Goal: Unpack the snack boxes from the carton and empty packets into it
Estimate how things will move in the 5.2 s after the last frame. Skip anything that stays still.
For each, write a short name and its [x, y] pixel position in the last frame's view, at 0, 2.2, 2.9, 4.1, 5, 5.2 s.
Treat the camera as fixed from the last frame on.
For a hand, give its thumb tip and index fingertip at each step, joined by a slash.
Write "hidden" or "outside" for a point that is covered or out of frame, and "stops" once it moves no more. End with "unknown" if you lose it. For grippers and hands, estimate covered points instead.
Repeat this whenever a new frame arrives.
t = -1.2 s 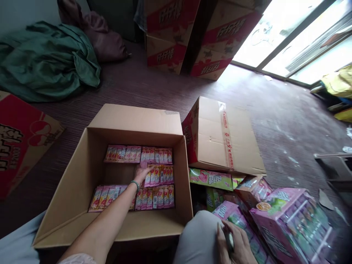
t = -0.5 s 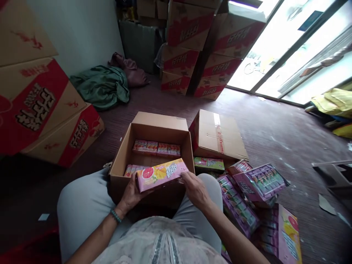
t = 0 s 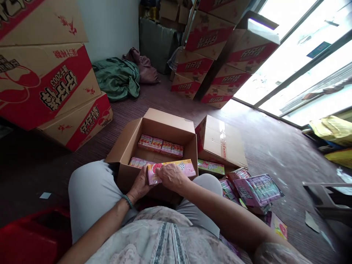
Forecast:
pink and yellow snack box: [172, 172] [273, 226] stops
pink and yellow snack box: [171, 172] [171, 172] [171, 172] hidden [172, 180] [172, 178]
small pale green knife: hidden [292, 254] [218, 177] [215, 176] [182, 173] hidden
left hand: [158, 182]/[152, 166] [155, 172]/[150, 167] [169, 167]/[164, 162] unknown
right hand: [162, 174]/[162, 175] [287, 233]/[287, 244] [214, 174]/[216, 173] [211, 174]/[212, 173] [189, 176]/[184, 175] [172, 178]/[171, 177]

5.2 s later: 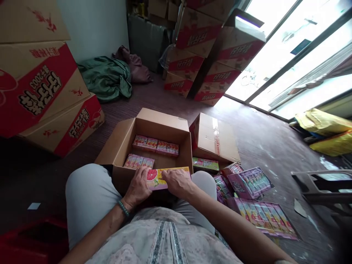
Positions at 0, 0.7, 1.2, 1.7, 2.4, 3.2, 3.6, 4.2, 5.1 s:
pink and yellow snack box: [167, 178] [167, 176] [168, 177] [166, 156] [176, 158] [178, 156] [178, 156] [178, 156] hidden
pink and yellow snack box: [139, 162] [139, 162] [139, 162] [139, 162] [139, 162] [143, 160] [161, 156] [161, 169] [157, 168]
small pale green knife: hidden hidden hidden [202, 156] [186, 144] [185, 145] [192, 138] [162, 162] hidden
left hand: [153, 183]/[152, 169] [148, 183]/[149, 168] [149, 180]/[151, 167] [150, 163]/[148, 152] [170, 174]/[167, 170] [137, 166]/[144, 157] [156, 155]/[157, 152] [154, 171]/[152, 167] [150, 183]/[144, 166]
right hand: [166, 178]/[165, 178] [186, 177]/[184, 177] [195, 174]/[193, 175] [205, 157]/[204, 159] [188, 144]/[187, 148] [185, 145]/[184, 149] [193, 139]/[191, 140] [164, 164]/[163, 165] [169, 167]/[167, 168]

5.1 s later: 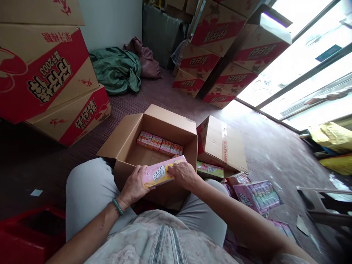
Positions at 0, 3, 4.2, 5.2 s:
pink and yellow snack box: [164, 172] [183, 158] stops
pink and yellow snack box: [150, 140] [168, 146] [175, 174] [191, 160]
small pale green knife: hidden [206, 154] [198, 172] [210, 154]
left hand: [155, 186]/[149, 167] [165, 153]/[158, 140] [162, 183]/[160, 170] [176, 146]/[170, 147]
right hand: [176, 172]/[173, 172] [208, 153]/[203, 157] [202, 172]/[201, 176] [210, 151]/[206, 156]

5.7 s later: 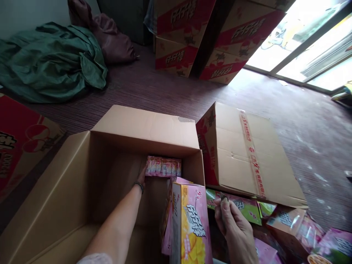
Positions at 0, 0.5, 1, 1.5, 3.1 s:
pink and yellow snack box: [163, 167] [156, 167] outside outside outside
small pale green knife: [223, 201] [230, 206] hidden hidden outside
left hand: [149, 164]/[153, 169] [147, 166]/[140, 165] outside outside unknown
right hand: [222, 202]/[218, 210] [234, 208]/[222, 208] unknown

